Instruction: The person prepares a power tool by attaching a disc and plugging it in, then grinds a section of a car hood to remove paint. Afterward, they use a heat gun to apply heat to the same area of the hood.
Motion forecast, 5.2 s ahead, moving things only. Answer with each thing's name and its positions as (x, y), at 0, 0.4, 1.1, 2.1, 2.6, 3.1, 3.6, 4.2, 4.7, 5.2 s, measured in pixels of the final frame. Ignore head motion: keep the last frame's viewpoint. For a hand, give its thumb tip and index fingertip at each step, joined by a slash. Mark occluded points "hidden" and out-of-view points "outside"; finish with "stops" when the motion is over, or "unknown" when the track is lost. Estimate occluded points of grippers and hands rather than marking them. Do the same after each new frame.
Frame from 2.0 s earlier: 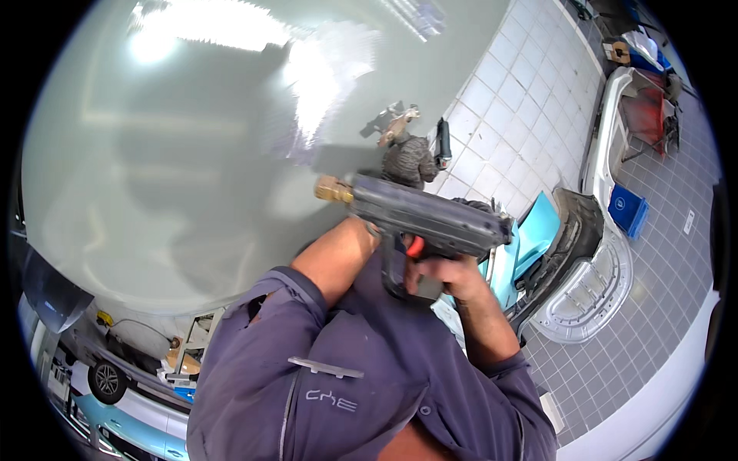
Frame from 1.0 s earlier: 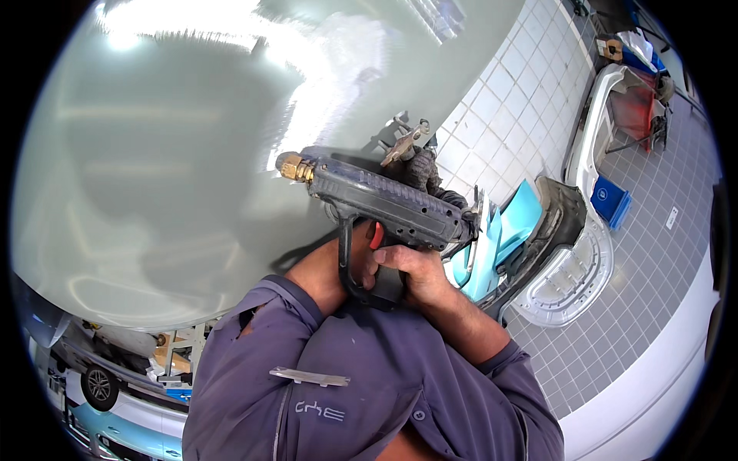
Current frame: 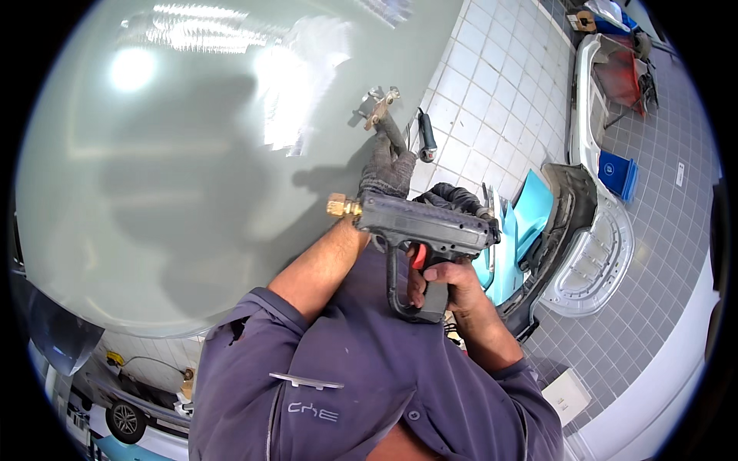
black spot welding gun with red trigger: (424, 227) (416, 265) outside (291, 313) (295, 308) (296, 295) (297, 304) (299, 305) (299, 300) (298, 298)
slide hammer with orange weight: hidden hidden hidden hidden hidden (352, 253) (312, 267) (309, 264) (310, 260) (309, 258)
slide hammer with grey steel weight: hidden hidden hidden hidden (374, 252) (374, 252) (374, 252) (358, 286) (316, 295) (394, 263)
left hand: (409, 153)/(397, 142) (342, 194)/(338, 179) (194, 247)/(210, 234) (294, 295)/(291, 294) (297, 287)/(295, 288) (297, 276)/(303, 271) (304, 284)/(304, 284) (305, 284)/(303, 284) (303, 278)/(304, 277) (302, 275)/(304, 275)
right hand: (429, 272)/(409, 253) (423, 309)/(403, 284) outside (346, 271)/(342, 270) (401, 239)/(397, 241) (323, 275)/(321, 275) (296, 303)/(290, 299) (332, 311)/(333, 313) (302, 335)/(301, 344) (352, 278)/(345, 277)

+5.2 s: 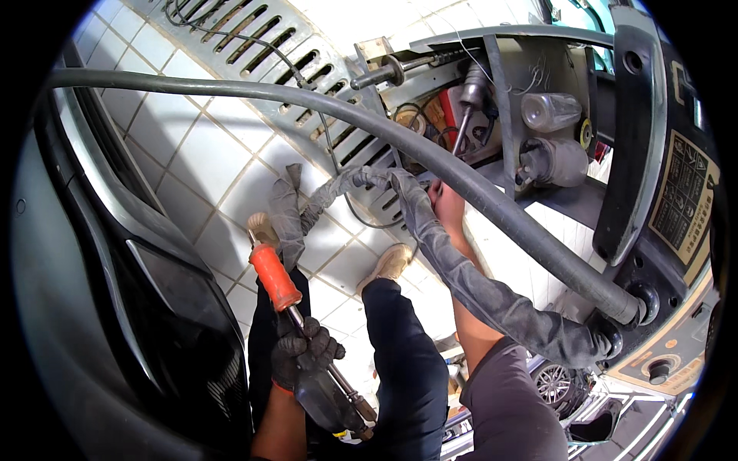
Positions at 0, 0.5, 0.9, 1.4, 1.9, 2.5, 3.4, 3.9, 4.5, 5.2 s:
black spot welding gun with red trigger: (329, 403) (327, 408) (319, 380) outside outside outside outside outside hidden hidden
slide hammer with orange weight: (284, 295) (284, 296) (287, 302) (368, 448) outside outside outside hidden outside hidden
left hand: (299, 346)/(309, 335) (303, 347)/(312, 336) (301, 339)/(301, 339) (368, 425)/(390, 451) outside/(412, 459) outside outside outside outside unknown
right hand: (442, 191)/(429, 199) (446, 103)/(433, 107) (399, 268)/(402, 248) (436, 459)/(435, 452) (424, 453)/(417, 454) (452, 453)/(451, 454) unknown

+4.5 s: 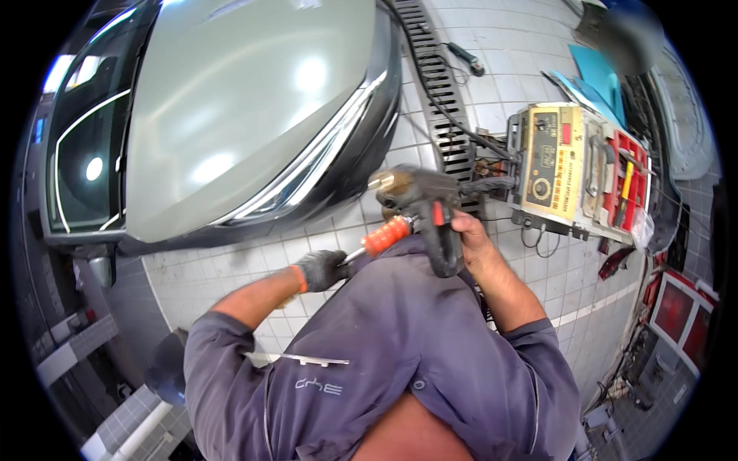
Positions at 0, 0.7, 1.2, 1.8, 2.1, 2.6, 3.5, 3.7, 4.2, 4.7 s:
black spot welding gun with red trigger: (424, 205) (449, 168) (573, 111) (572, 50) (565, 12) outside outside outside (541, 2) outside
slide hammer with orange weight: (377, 241) (264, 256) hidden outside outside outside outside outside outside outside
left hand: (355, 268)/(343, 265) (210, 311)/(186, 309) unknown
right hand: (454, 215)/(429, 215) (481, 194)/(460, 193) (585, 175)/(557, 128) (574, 78)/(559, 64) (568, 26)/(553, 29) (561, 1)/(547, 16) outside/(539, 7) outside/(528, 2) (546, 22)/(529, 10) outside

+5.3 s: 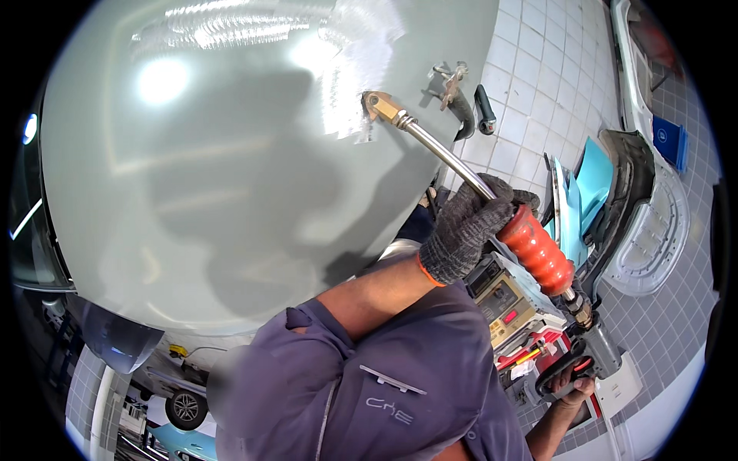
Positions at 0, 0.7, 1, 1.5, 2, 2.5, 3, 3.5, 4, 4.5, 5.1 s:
black spot welding gun with red trigger: (594, 349) (586, 349) (563, 340) (582, 374) (583, 363) (584, 368) (576, 358) (571, 368) (589, 364) stops
slide hammer with orange weight: (524, 235) (537, 253) (509, 239) (525, 264) (535, 252) (532, 250) (524, 251) (526, 256) (537, 251) stops
left hand: (505, 204)/(502, 194) (528, 197)/(534, 203) (420, 132)/(451, 168) (447, 143)/(469, 197) (477, 131)/(477, 185) (477, 135)/(478, 184) (514, 180)/(520, 214) (507, 194)/(513, 225) (524, 200)/(539, 235) (536, 178)/(527, 218) (529, 168)/(531, 206)
right hand: (577, 384)/(572, 358) (573, 379)/(568, 354) (564, 375)/(552, 353) (555, 395)/(563, 362) (562, 394)/(557, 370) (561, 400)/(555, 376) (556, 394)/(553, 363) (546, 398)/(545, 372) (555, 415)/(567, 356) (563, 390)/(581, 345) (564, 392)/(565, 367)

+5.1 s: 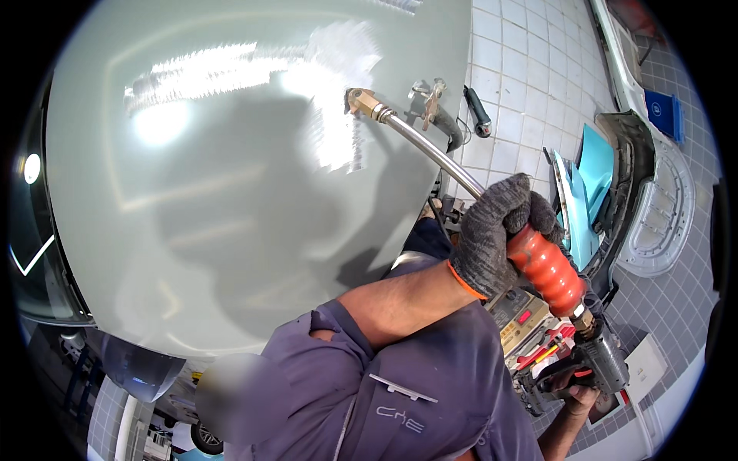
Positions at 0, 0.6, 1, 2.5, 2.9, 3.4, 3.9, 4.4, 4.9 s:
black spot welding gun with red trigger: (600, 361) (577, 392) (580, 361) (593, 359) (592, 359) (597, 353) (592, 350) (589, 344) (605, 348)
slide hammer with orange weight: (534, 254) (512, 284) (528, 275) (521, 255) (520, 251) (524, 242) (503, 229) (517, 241) (537, 260)
left hand: (510, 179)/(516, 215) (509, 205)/(490, 248) (517, 203)/(532, 244) (499, 180)/(504, 221) (513, 180)/(514, 206) (499, 169)/(494, 206) (479, 156)/(494, 176) (495, 179)/(504, 203) (510, 199)/(532, 228)
right hand: (576, 388)/(577, 363) (553, 391)/(572, 370) (571, 388)/(557, 375) (564, 388)/(567, 373) (564, 387)/(581, 345) (567, 383)/(582, 342) (565, 383)/(570, 351) (564, 387)/(568, 356) (589, 380)/(582, 363)

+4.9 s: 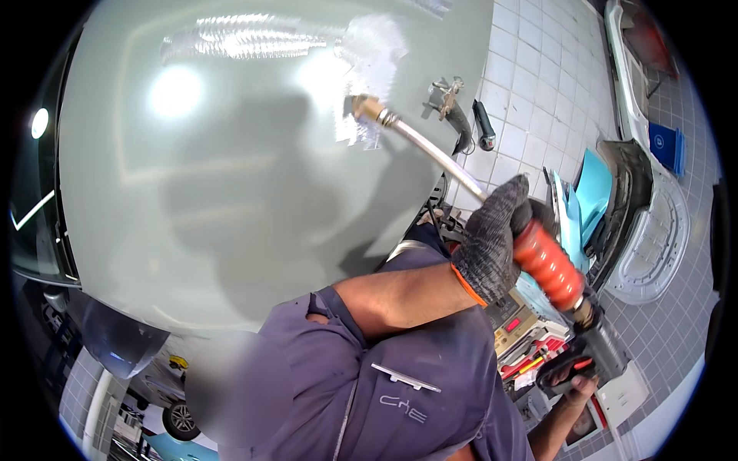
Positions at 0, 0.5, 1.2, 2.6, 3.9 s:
black spot welding gun with red trigger: (597, 347) (590, 354) (565, 369) (575, 356) (586, 343)
slide hammer with orange weight: (535, 250) (523, 255) (501, 264) (508, 254) (525, 221)
left hand: (515, 183)/(534, 213) (499, 186)/(517, 216) (494, 221)/(499, 252) (498, 193)/(495, 220) (510, 160)/(518, 181)
right hand: (581, 377)/(574, 361) (572, 385)/(569, 369) (545, 384)/(550, 369) (548, 380)/(557, 356) (569, 376)/(564, 352)

